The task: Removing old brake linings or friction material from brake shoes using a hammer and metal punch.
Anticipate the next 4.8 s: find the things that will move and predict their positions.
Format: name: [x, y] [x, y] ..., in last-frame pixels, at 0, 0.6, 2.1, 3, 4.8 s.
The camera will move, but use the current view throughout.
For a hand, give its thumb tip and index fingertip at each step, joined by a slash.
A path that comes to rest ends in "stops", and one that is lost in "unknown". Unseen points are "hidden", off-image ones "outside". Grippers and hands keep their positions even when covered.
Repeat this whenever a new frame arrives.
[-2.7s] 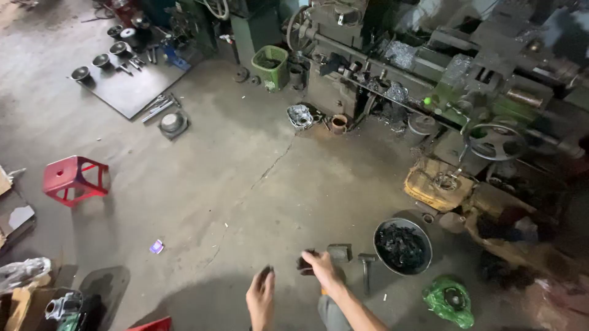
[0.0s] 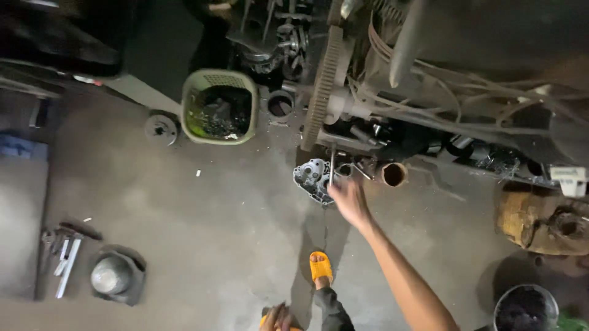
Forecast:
steel chisel punch: [332, 167] outside outside outside hidden
left hand: [282, 322]/[278, 309] outside outside outside unknown
right hand: [330, 186]/[330, 190] outside outside outside outside

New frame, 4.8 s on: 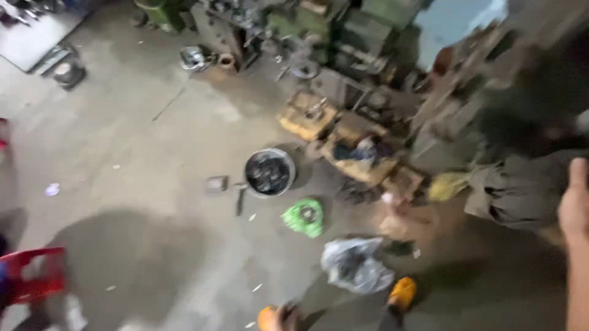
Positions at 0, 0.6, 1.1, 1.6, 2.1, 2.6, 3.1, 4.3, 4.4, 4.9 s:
steel chisel punch: hidden hidden hidden [128, 226] [155, 216] [179, 208] [199, 201] [218, 207] stops
dark olive cloth: [520, 191] [218, 254] [205, 230] [183, 226] [203, 232] [200, 230] [180, 220] [207, 247] [204, 255] [204, 247]
right hand: [572, 165]/[566, 166] [235, 243]/[237, 240] [223, 235]/[218, 220] [225, 233]/[229, 233] [235, 242]/[238, 240] [212, 228]/[215, 223] [200, 208]/[203, 203] [192, 224]/[191, 216] [190, 228]/[189, 221] [241, 220]/[246, 217]

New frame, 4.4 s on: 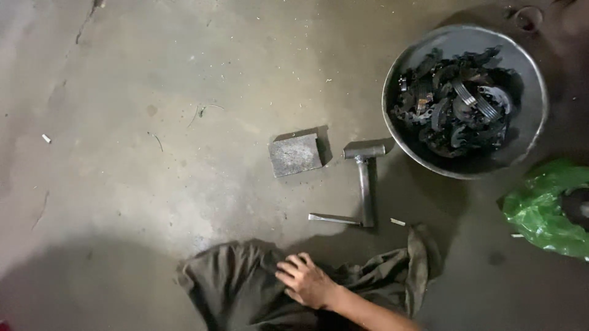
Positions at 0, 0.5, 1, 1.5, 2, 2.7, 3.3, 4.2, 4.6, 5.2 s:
dark olive cloth: [299, 294] [299, 292] [314, 287] stops
steel hammer: [364, 173] [364, 173] [366, 171] [377, 177] stops
round metal basin: [465, 101] [465, 101] [465, 101] [465, 101] [459, 108] [447, 80] [390, 33] [195, 80] [166, 79] [181, 75]
heap of old brake shoes: [456, 101] [456, 101] [456, 101] [456, 101] [452, 108] [429, 82] [332, 71] stops
left hand: outside/[218, 318] [312, 282]/[311, 271] [318, 225]/[323, 207] [293, 183]/[286, 137] [292, 182]/[283, 142] [295, 186]/[285, 150] [291, 186]/[281, 157] [187, 166]/[192, 168] [175, 140]/[182, 144] [249, 149]/[253, 150]
right hand: [288, 292]/[280, 274] [413, 253]/[422, 242] [371, 196]/[387, 186] [450, 193]/[450, 195] [551, 127]/[554, 140] [531, 49]/[555, 46] outside [252, 74]/[267, 57] [356, 183]/[366, 165] [381, 192]/[385, 192]

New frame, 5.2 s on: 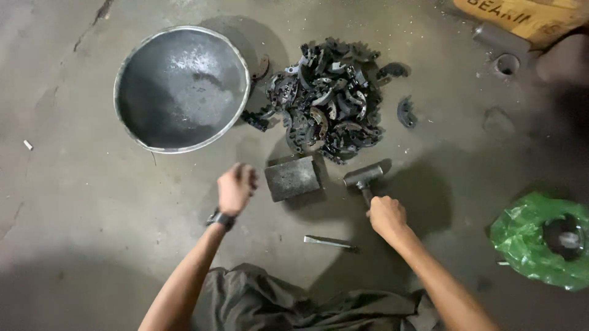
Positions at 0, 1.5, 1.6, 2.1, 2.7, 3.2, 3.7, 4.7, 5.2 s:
steel hammer: [368, 194] [303, 187] [310, 176] [321, 176] [337, 185] [407, 189] [399, 181] [392, 177] [396, 178]
curved dark brake shoe: hidden [288, 182] [291, 180] [294, 177] [295, 177] [294, 179] [284, 187] [174, 104] [192, 78]
left hand: [247, 165]/[250, 165] [289, 186]/[281, 184] [288, 185]/[279, 183] [289, 187]/[277, 185] [289, 187]/[278, 184] [287, 187]/[277, 183] [282, 191]/[275, 184] [174, 106]/[156, 102] [293, 127]/[277, 119]
right hand: [371, 212]/[375, 213] [310, 201]/[320, 189] [313, 200]/[323, 193] [316, 195]/[328, 188] [339, 204]/[352, 205] [405, 204]/[422, 202] [356, 219]/[354, 215] [379, 185]/[397, 173] [388, 187]/[408, 179]

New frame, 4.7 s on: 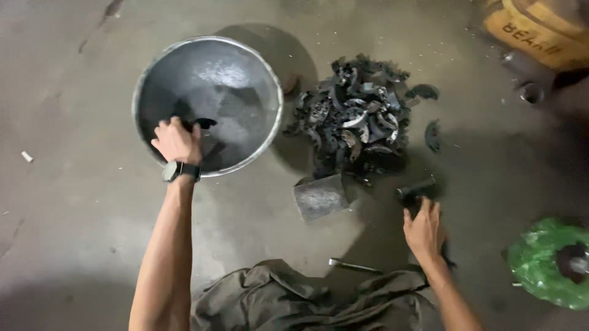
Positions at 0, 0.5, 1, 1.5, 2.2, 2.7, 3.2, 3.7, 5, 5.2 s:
steel hammer: [421, 204] [423, 203] [397, 207] [354, 212] [367, 209] [376, 213] [372, 212] [376, 207] [364, 183] [363, 206]
curved dark brake shoe: [199, 122] [220, 99] stops
curved dark brake shoe: hidden [312, 141] [311, 201] [312, 197] [313, 195] [311, 195] [212, 129] [207, 113] stops
curved dark brake shoe: hidden hidden hidden hidden hidden hidden hidden [301, 178] [324, 197] [320, 206]
left hand: [201, 126]/[182, 122] [321, 149]/[305, 140] [315, 185]/[312, 182] [323, 212]/[307, 201] [320, 214]/[314, 204] [317, 215]/[312, 202] [235, 151]/[221, 130] [311, 220]/[303, 179] [319, 212]/[325, 195] [316, 213]/[312, 195]
right hand: [406, 209]/[424, 198] [413, 211]/[432, 203] [386, 213]/[388, 219] [352, 220]/[355, 225] [354, 214]/[355, 216] [358, 214]/[362, 206] [365, 218]/[371, 222] [370, 213]/[373, 221] [358, 194]/[362, 199] [359, 215]/[365, 219]

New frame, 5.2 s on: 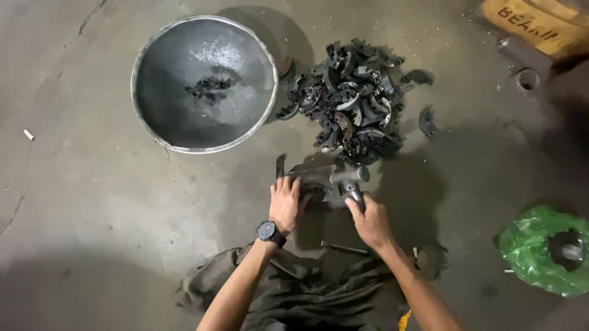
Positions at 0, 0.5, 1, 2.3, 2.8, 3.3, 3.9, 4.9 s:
steel hammer: [352, 189] [333, 193] [329, 188] [331, 187] [329, 181] [330, 174] [353, 196] [356, 189]
curved dark brake shoe: [311, 190] [304, 187] [302, 190] [298, 188] [300, 190] [302, 189] [247, 160] [190, 91]
left hand: [307, 197]/[303, 180] [305, 194]/[297, 190] [304, 193]/[296, 189] [303, 192]/[294, 189] [304, 192]/[296, 186] [309, 194]/[301, 188] [252, 159]/[243, 153] [285, 154]/[286, 135]
right hand: [348, 198]/[355, 203] [333, 203]/[337, 198] [330, 200]/[341, 195] [336, 194]/[344, 194] [328, 188]/[338, 186] [331, 187]/[338, 188] [348, 204]/[356, 211] [350, 197]/[354, 202]

